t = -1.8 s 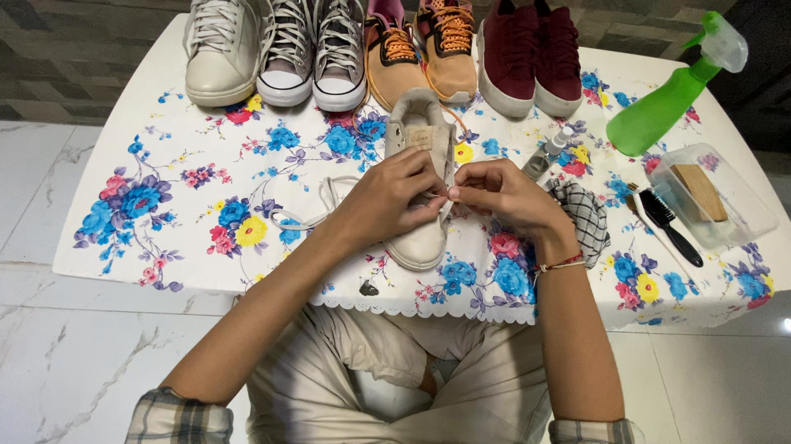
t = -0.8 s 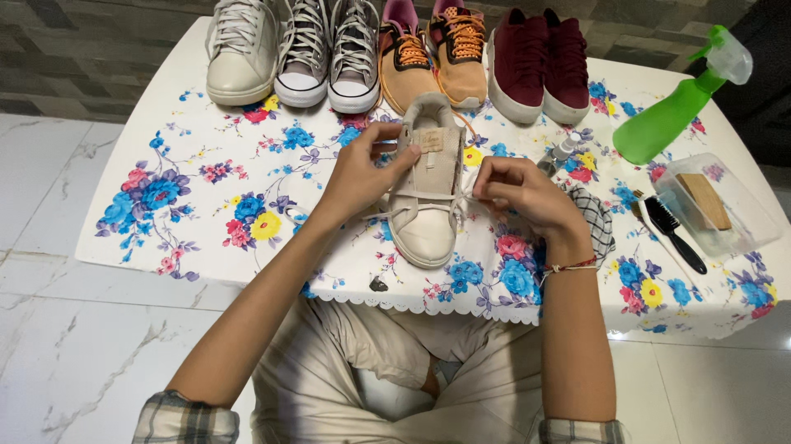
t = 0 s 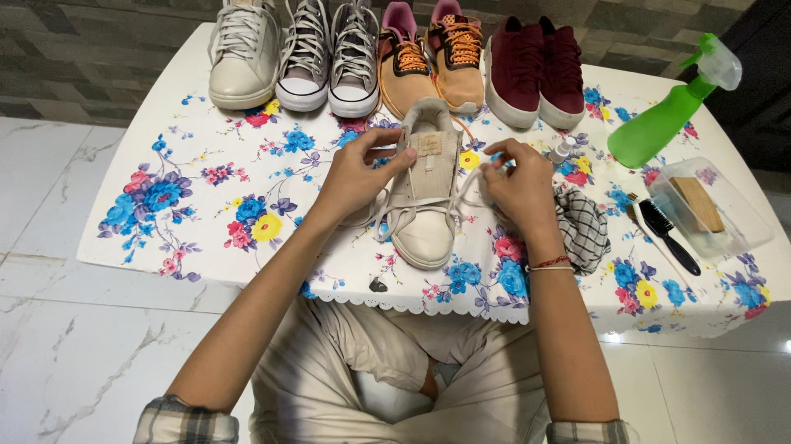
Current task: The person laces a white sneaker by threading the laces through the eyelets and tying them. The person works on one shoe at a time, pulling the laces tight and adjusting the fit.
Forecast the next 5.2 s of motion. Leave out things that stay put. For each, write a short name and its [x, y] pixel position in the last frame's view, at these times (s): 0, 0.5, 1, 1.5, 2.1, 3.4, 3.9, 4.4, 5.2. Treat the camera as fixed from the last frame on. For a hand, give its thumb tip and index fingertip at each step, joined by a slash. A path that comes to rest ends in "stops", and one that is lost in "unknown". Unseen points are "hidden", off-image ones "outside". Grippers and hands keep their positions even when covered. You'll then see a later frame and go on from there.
left hand: [420, 153]/[404, 132] [421, 157]/[405, 116] stops
right hand: [487, 165]/[488, 155] [458, 199]/[455, 189] [470, 177]/[468, 177] [485, 163]/[492, 165] [460, 204]/[456, 199] [464, 179]/[456, 186] [469, 185]/[467, 180] [492, 160]/[498, 161] [460, 195]/[458, 194]

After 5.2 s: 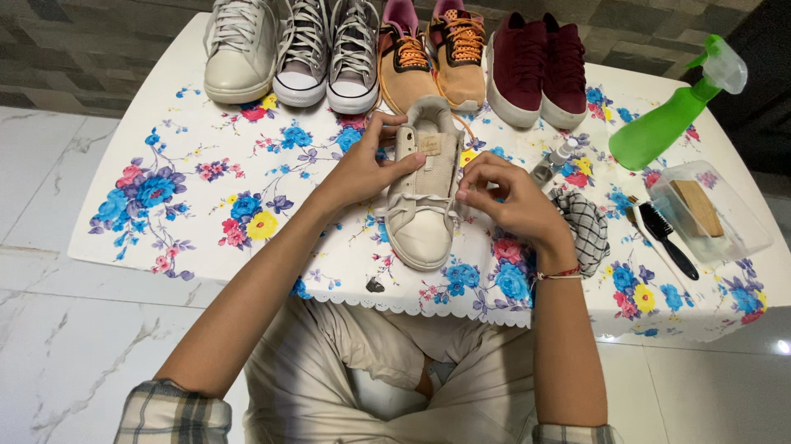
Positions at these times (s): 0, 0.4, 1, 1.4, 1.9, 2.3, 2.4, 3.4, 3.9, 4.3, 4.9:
white shoelace: [434, 201] [441, 203] [443, 201] [444, 201] [450, 198] [459, 195] [462, 193] [461, 195] [464, 192] [471, 191] [467, 199]
right hand: [460, 195]/[458, 194] [481, 168]/[483, 169] [463, 178]/[459, 180] [459, 191]/[457, 192] [466, 178]/[467, 178] [477, 164]/[480, 167] [489, 153]/[491, 165] [489, 163]/[489, 161] [504, 207]/[499, 200] [546, 157]/[541, 150] [544, 146]/[538, 139]

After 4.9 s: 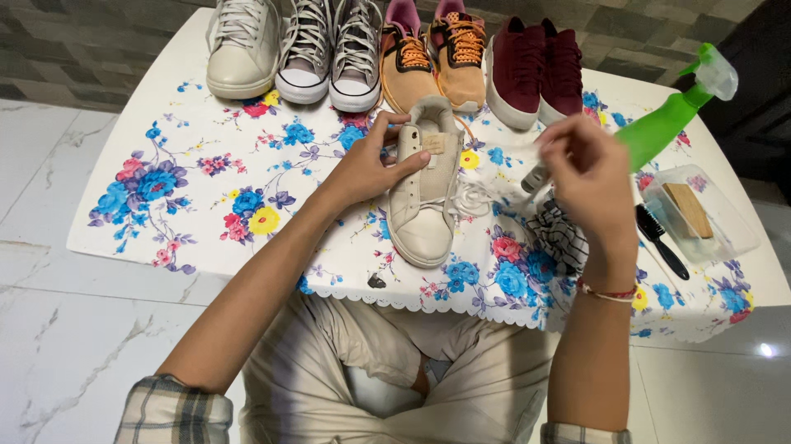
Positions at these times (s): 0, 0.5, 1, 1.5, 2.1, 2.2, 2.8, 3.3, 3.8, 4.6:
white shoelace: [468, 197] [466, 199] [461, 202] [468, 198] [472, 195] [473, 196] [451, 192] [443, 191] [440, 192] [425, 192]
left hand: [429, 157]/[410, 122] [426, 158]/[408, 122] [425, 156]/[407, 121] [426, 155]/[408, 120] [490, 163]/[484, 153] [487, 164]/[480, 155] [381, 144]/[375, 135] [338, 172]/[331, 160] [415, 156]/[407, 145] [322, 97]/[317, 108]
right hand: [544, 147]/[539, 140] [493, 208]/[490, 213] [481, 183]/[479, 181] [491, 162]/[491, 156] [487, 164]/[490, 156] [485, 165]/[486, 156] [509, 147]/[497, 151] [506, 151]/[494, 155] [502, 153]/[492, 157] [504, 157]/[494, 167]

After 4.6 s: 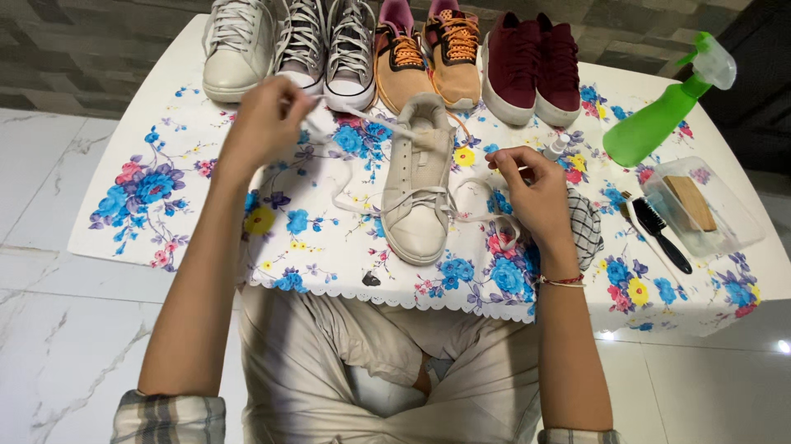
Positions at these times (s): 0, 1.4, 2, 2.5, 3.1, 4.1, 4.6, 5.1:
white shoelace: [420, 190] [430, 187] [436, 188] [434, 185] [416, 183] [403, 191] [414, 189] [416, 192]
left hand: [315, 98]/[311, 108] [395, 152]/[393, 145] [388, 168]/[390, 157] [404, 177]/[394, 183] [405, 185]/[402, 196] [398, 185]/[401, 193] [397, 196]/[396, 198] [365, 184]/[367, 187]
right hand: [497, 153]/[488, 163] [452, 208]/[452, 201] [510, 144]/[515, 141] [467, 156]/[464, 152] [426, 193]/[425, 184] [406, 191]/[409, 189] [437, 167]/[427, 172] [436, 167]/[449, 179]

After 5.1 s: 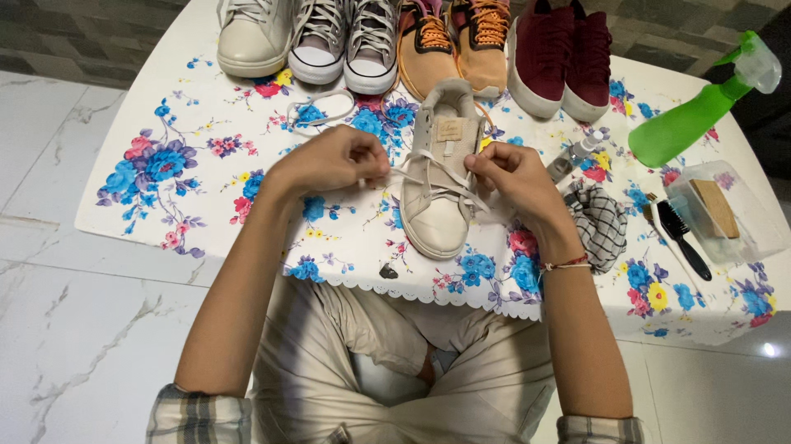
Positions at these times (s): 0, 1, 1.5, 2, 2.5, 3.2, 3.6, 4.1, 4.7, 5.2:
white shoelace: [439, 184] [443, 183] [434, 180] [424, 174] [446, 183] [431, 177] [428, 175] [444, 183] [433, 178] [426, 171]
left hand: [386, 173]/[387, 176] [425, 187]/[418, 180] [392, 148]/[385, 144] [347, 113]/[345, 111] [428, 191]/[431, 177] [390, 131]/[390, 126] [356, 128]/[362, 114] [428, 187]/[427, 175] [396, 163]/[396, 162] [380, 162]/[379, 162]
right hand: [461, 159]/[473, 172] [468, 160]/[474, 174] [470, 160]/[474, 172] [475, 162]/[477, 172] [470, 160]/[474, 173] [474, 159]/[478, 172] stops

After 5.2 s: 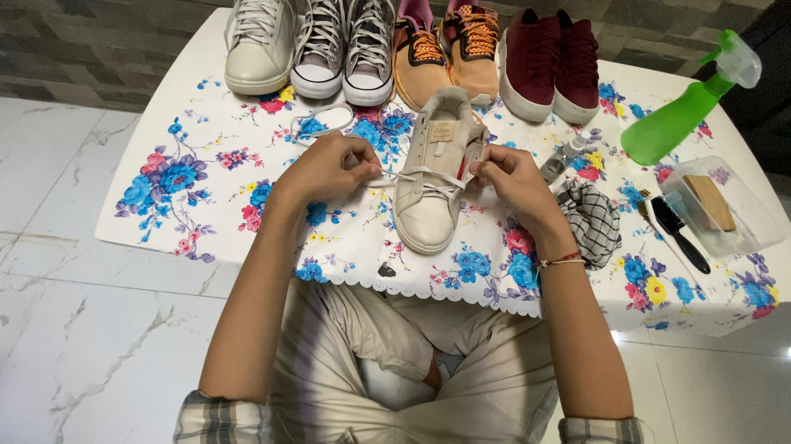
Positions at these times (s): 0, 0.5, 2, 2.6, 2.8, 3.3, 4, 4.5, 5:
white shoelace: [420, 176] [418, 178] [386, 187] [383, 187] [384, 187] [400, 182] [416, 143] [429, 141] [427, 141]
left hand: [376, 169]/[375, 170] [358, 141]/[364, 160] [286, 136]/[277, 143] [331, 153]/[337, 141] [335, 149]/[338, 147] [393, 145]/[393, 137] [377, 143]/[381, 140] [352, 130]/[353, 132] [367, 130]/[368, 125]
right hand: [467, 168]/[469, 175] [466, 166]/[470, 176] [461, 164]/[467, 175] [461, 163]/[465, 174] [468, 155]/[468, 171] [439, 148]/[443, 139] [501, 122]/[500, 129] [544, 133]/[539, 137] [518, 124]/[514, 123]

